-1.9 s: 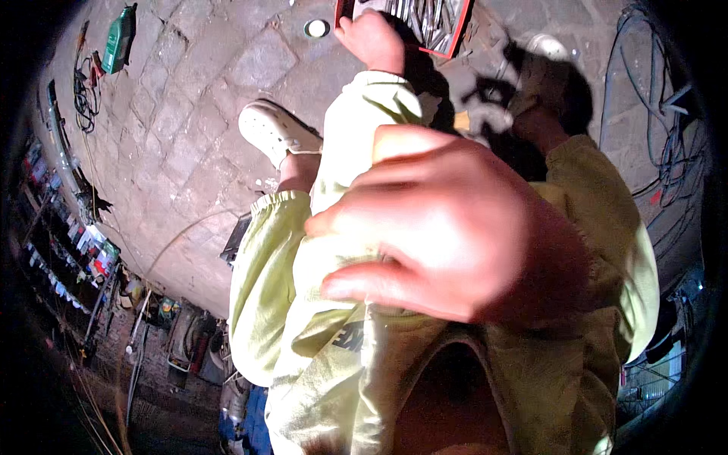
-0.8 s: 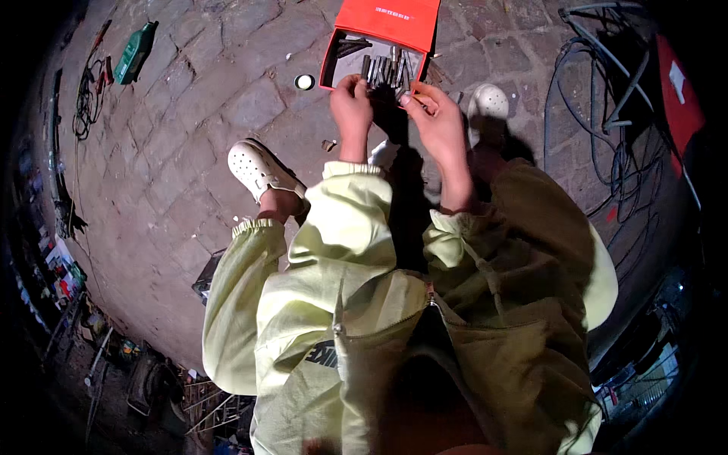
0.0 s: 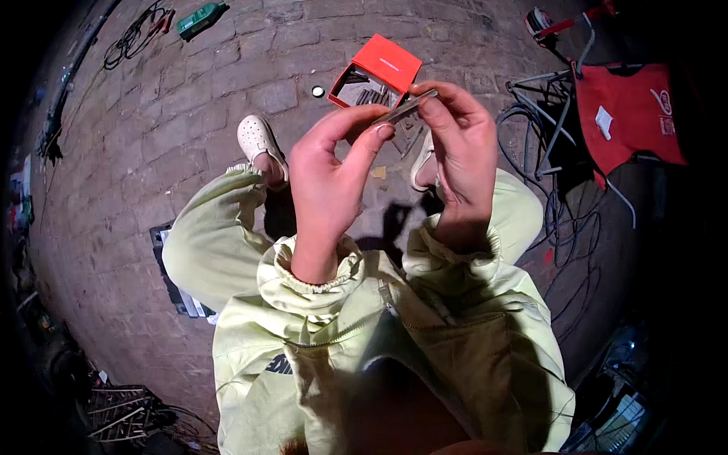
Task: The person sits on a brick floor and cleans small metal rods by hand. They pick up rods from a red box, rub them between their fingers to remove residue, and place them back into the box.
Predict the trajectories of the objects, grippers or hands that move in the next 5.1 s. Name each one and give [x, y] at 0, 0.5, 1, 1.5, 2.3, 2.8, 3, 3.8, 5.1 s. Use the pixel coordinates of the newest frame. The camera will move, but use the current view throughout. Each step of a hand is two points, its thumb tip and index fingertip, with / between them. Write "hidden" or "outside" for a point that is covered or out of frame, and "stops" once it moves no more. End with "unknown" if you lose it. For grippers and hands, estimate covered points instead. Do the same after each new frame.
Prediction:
small dark metal rod: [405, 108] [352, 147] [378, 153] [392, 152] [384, 163] [386, 177] [377, 161] [356, 194] [346, 154]
left hand: [382, 129]/[380, 113] [349, 165]/[346, 132] [348, 180]/[362, 157] [351, 181]/[351, 149] [346, 185]/[349, 156] [332, 179]/[364, 197] [317, 174]/[348, 209] [322, 153]/[350, 151] [330, 133]/[346, 135]
right hand: [424, 101]/[416, 87] [379, 176]/[382, 147] [368, 174]/[356, 149] [407, 157]/[411, 122] [439, 159]/[430, 127] [445, 175]/[429, 134] [388, 163]/[388, 121] [371, 186]/[336, 202] [353, 169]/[347, 148]

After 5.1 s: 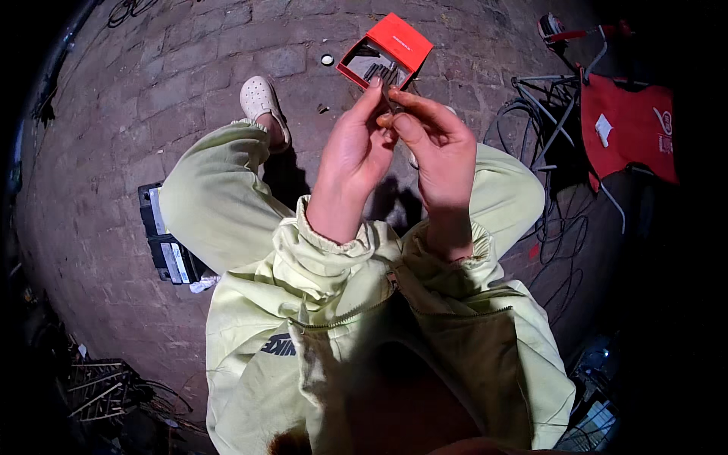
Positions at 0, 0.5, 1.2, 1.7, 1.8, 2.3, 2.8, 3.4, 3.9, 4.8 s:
small dark metal rod: [389, 105] [425, 89] [359, 92] [370, 83] [379, 87] [399, 87] [403, 89] hidden hidden hidden
left hand: [370, 83]/[386, 88] [407, 104]/[415, 115] [353, 99]/[351, 100] [370, 94]/[370, 89] [372, 95]/[371, 90] [356, 58]/[352, 56] [363, 71]/[357, 67] [385, 67]/[376, 61] [420, 77]/[422, 70] [349, 44]/[345, 38]
right hand: [402, 117]/[396, 96] [433, 92]/[450, 65] [365, 84]/[366, 78] [376, 89]/[377, 86] [379, 90]/[381, 89] [397, 87]/[396, 87] [401, 88]/[398, 89] [385, 96]/[381, 95] [317, 79]/[326, 66] [349, 48]/[334, 49]

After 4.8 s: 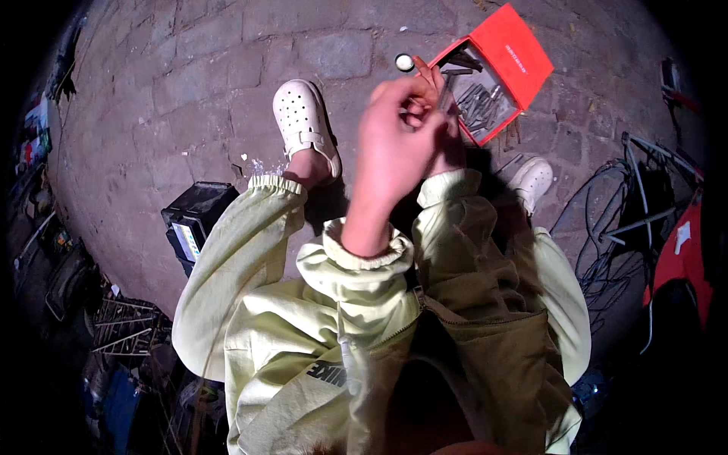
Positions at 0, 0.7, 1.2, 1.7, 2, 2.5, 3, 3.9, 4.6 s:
dark metal rod with squared tip: [441, 102] outside outside outside outside outside outside outside outside
left hand: [439, 117]/[432, 100] outside outside outside outside outside outside outside outside
right hand: [439, 72]/[414, 67] outside outside outside outside outside outside outside outside

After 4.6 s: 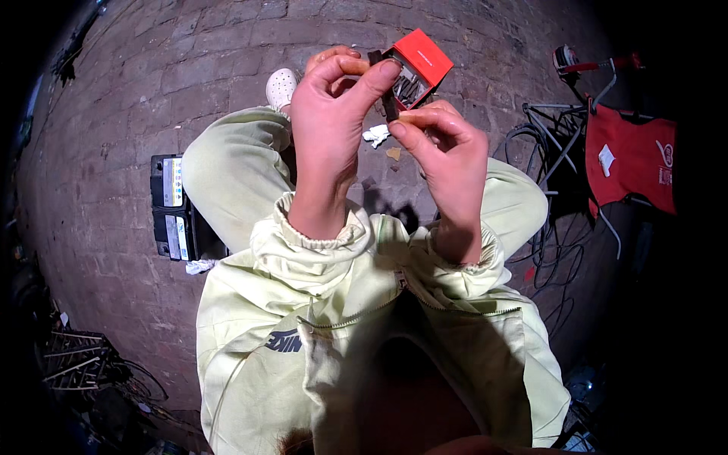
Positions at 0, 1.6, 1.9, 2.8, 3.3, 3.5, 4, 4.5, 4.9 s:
dark metal rod with squared tip: [383, 88] [396, 93] [432, 117] [428, 109] [431, 118] [446, 112] [467, 101] [468, 92] [418, 124]
left hand: [391, 70]/[379, 73] [410, 98]/[420, 101] [422, 122]/[439, 98] [423, 136]/[422, 109] [429, 135]/[426, 107] [430, 130]/[425, 112] [445, 116]/[440, 163] [428, 112]/[423, 162] [412, 85]/[425, 95]
right hand: [394, 130]/[399, 120] [416, 132]/[408, 127] [450, 122]/[455, 107] [433, 122]/[461, 101] [448, 109]/[454, 95] [485, 109]/[473, 97] [476, 111]/[449, 97] [457, 113]/[431, 108] [428, 112]/[394, 120]

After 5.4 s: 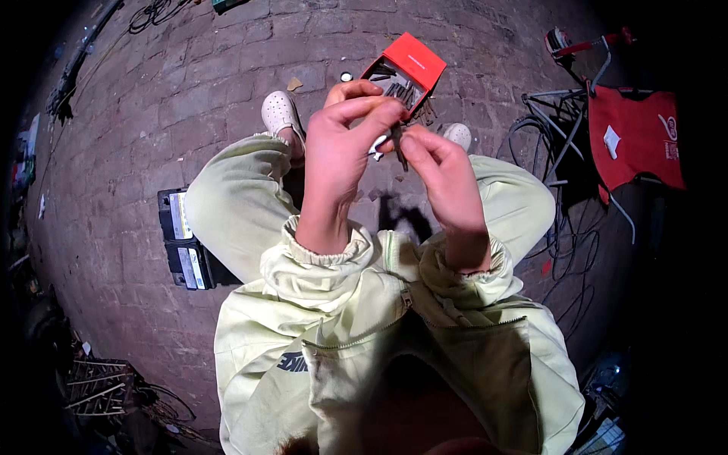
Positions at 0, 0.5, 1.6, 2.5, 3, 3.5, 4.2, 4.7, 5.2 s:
dark metal rod with squared tip: [398, 141] [382, 118] [423, 106] hidden hidden hidden hidden hidden hidden
thick dark metal rod: hidden hidden hidden [363, 82] [324, 96] [325, 85] [374, 25] [397, 53] [388, 86]
left hand: [396, 107]/[402, 110] [348, 83]/[368, 89] [380, 79]/[376, 74] [365, 87]/[359, 87] [323, 96]/[324, 99] [327, 88]/[328, 88] [377, 39]/[374, 29] [404, 95]/[387, 56] [389, 128]/[374, 87]
right hand: [403, 140]/[388, 150] [400, 151]/[398, 141] [424, 105]/[419, 105] [392, 86]/[390, 83] [342, 93]/[350, 90] [361, 70]/[347, 72] [406, 26]/[387, 1] [411, 112]/[418, 28] [403, 143]/[414, 59]

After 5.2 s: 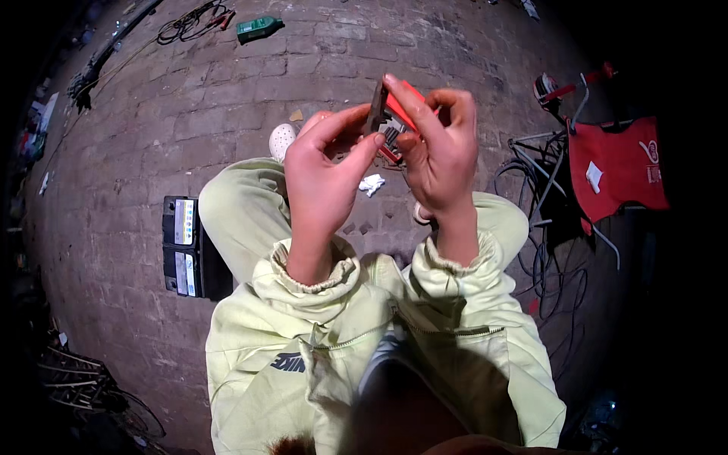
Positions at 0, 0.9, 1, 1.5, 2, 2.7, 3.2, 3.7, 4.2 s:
thick dark metal rod: [377, 108] [408, 135] [406, 131] [390, 115] [382, 109] [381, 115] [372, 114] [376, 120] [384, 129]
left hand: [376, 137]/[367, 109] [386, 154]/[393, 133] [386, 149]/[393, 131] [384, 141]/[386, 120] [383, 141]/[375, 118] [380, 145]/[367, 125] [374, 144]/[362, 118] [373, 149]/[364, 119] [370, 153]/[364, 121]
right hand: [385, 142]/[393, 87] [422, 132]/[406, 114] [419, 123]/[406, 105] [399, 136]/[415, 110] [399, 143]/[399, 105] [370, 152]/[393, 97] [355, 153]/[382, 96] [379, 151]/[400, 97] [391, 145]/[401, 97]

